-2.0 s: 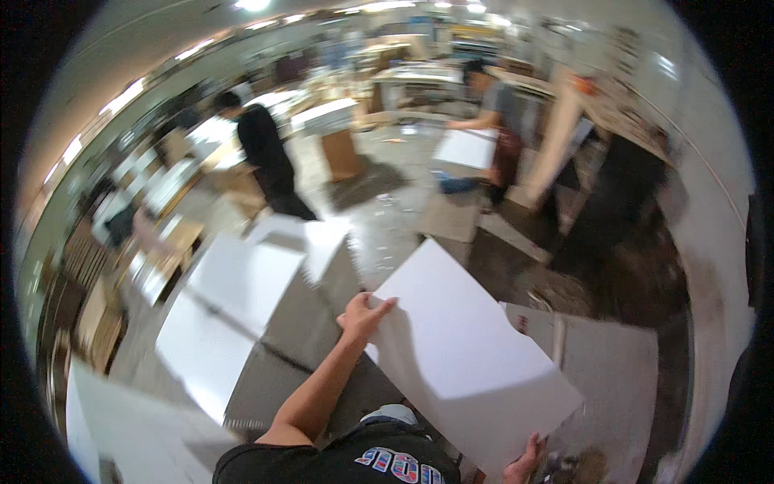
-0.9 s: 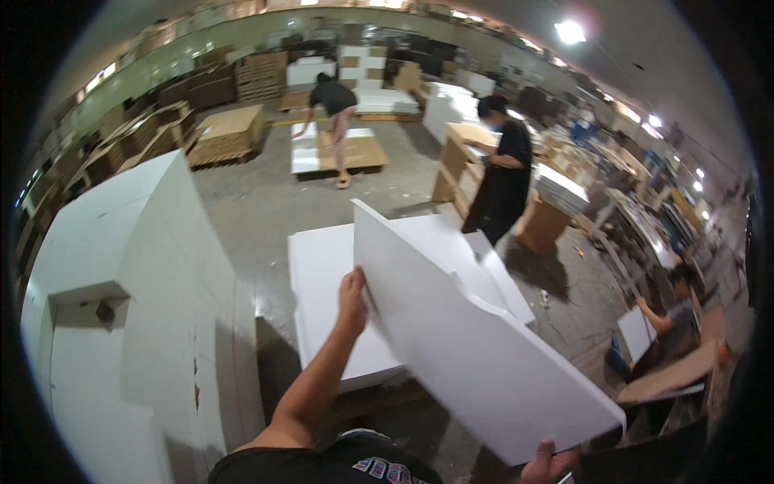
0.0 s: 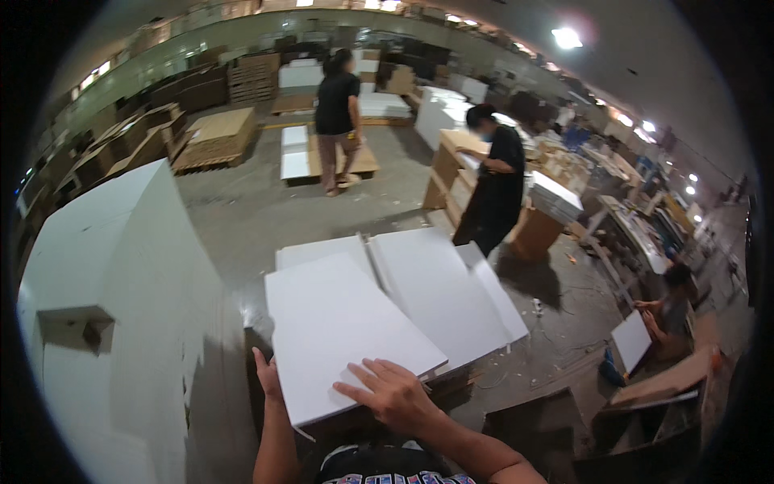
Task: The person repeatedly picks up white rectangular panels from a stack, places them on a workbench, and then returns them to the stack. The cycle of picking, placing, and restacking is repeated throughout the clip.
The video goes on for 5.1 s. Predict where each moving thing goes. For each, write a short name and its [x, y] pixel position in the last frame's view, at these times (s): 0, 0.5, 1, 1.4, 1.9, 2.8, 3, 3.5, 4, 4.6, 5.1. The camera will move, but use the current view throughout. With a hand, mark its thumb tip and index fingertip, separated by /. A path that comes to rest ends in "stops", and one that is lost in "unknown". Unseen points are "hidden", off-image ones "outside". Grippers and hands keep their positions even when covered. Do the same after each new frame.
white notched rectangular panel: [341, 336] [332, 333] [332, 331] [333, 322] [319, 318] stops
white notched rectangular panel: [80, 405] [80, 405] [80, 405] [80, 405] [80, 405] [107, 454] [103, 450] [107, 458] outside [123, 477] [161, 466]
left hand: [254, 345]/[291, 332] [262, 404]/[262, 395] [337, 422]/[298, 390] [330, 407]/[297, 374] [331, 423]/[292, 408] unknown
right hand: [368, 390]/[342, 382] [358, 419]/[346, 390] [382, 410]/[372, 379] [376, 398]/[370, 369] [373, 405]/[364, 380] [179, 468]/[160, 443] [150, 466]/[131, 439] outside/[149, 473] outside/[185, 475] outside/[171, 480] [237, 472]/[218, 461]

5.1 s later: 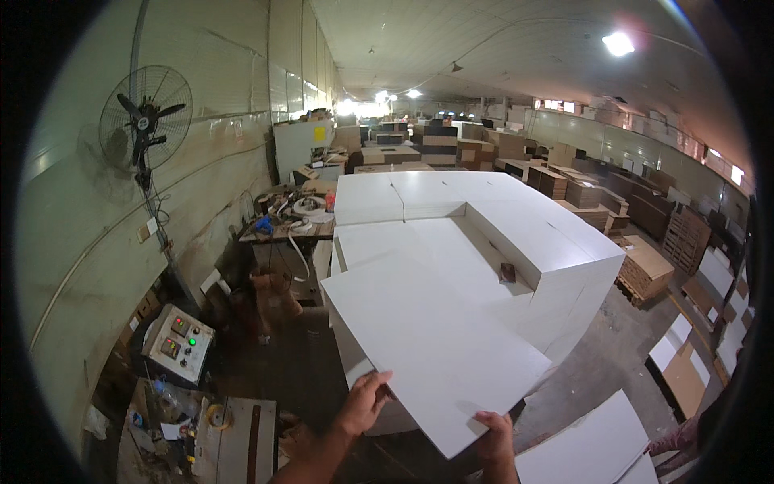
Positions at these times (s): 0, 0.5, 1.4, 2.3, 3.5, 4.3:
white notched rectangular panel: [429, 345] [399, 365] outside outside outside hidden
left hand: [386, 373]/[393, 377] [288, 391]/[300, 400] outside unknown
right hand: [481, 415]/[477, 399] [515, 435]/[510, 419] [339, 469]/[341, 474] outside outside [397, 461]/[403, 461]

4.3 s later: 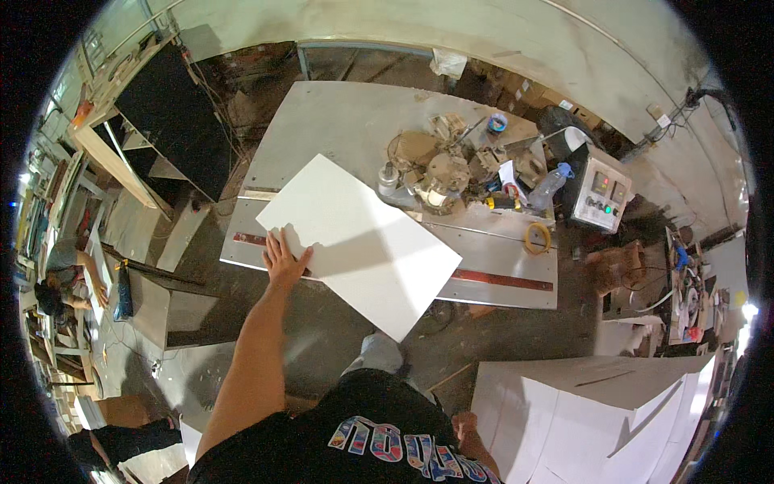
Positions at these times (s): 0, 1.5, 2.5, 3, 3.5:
white notched rectangular panel: hidden [442, 287] [407, 267] [377, 255] [358, 239]
right hand: [459, 406]/[455, 408] [507, 350]/[517, 342] [479, 332]/[495, 318] [450, 314]/[474, 310] [405, 315]/[424, 284]

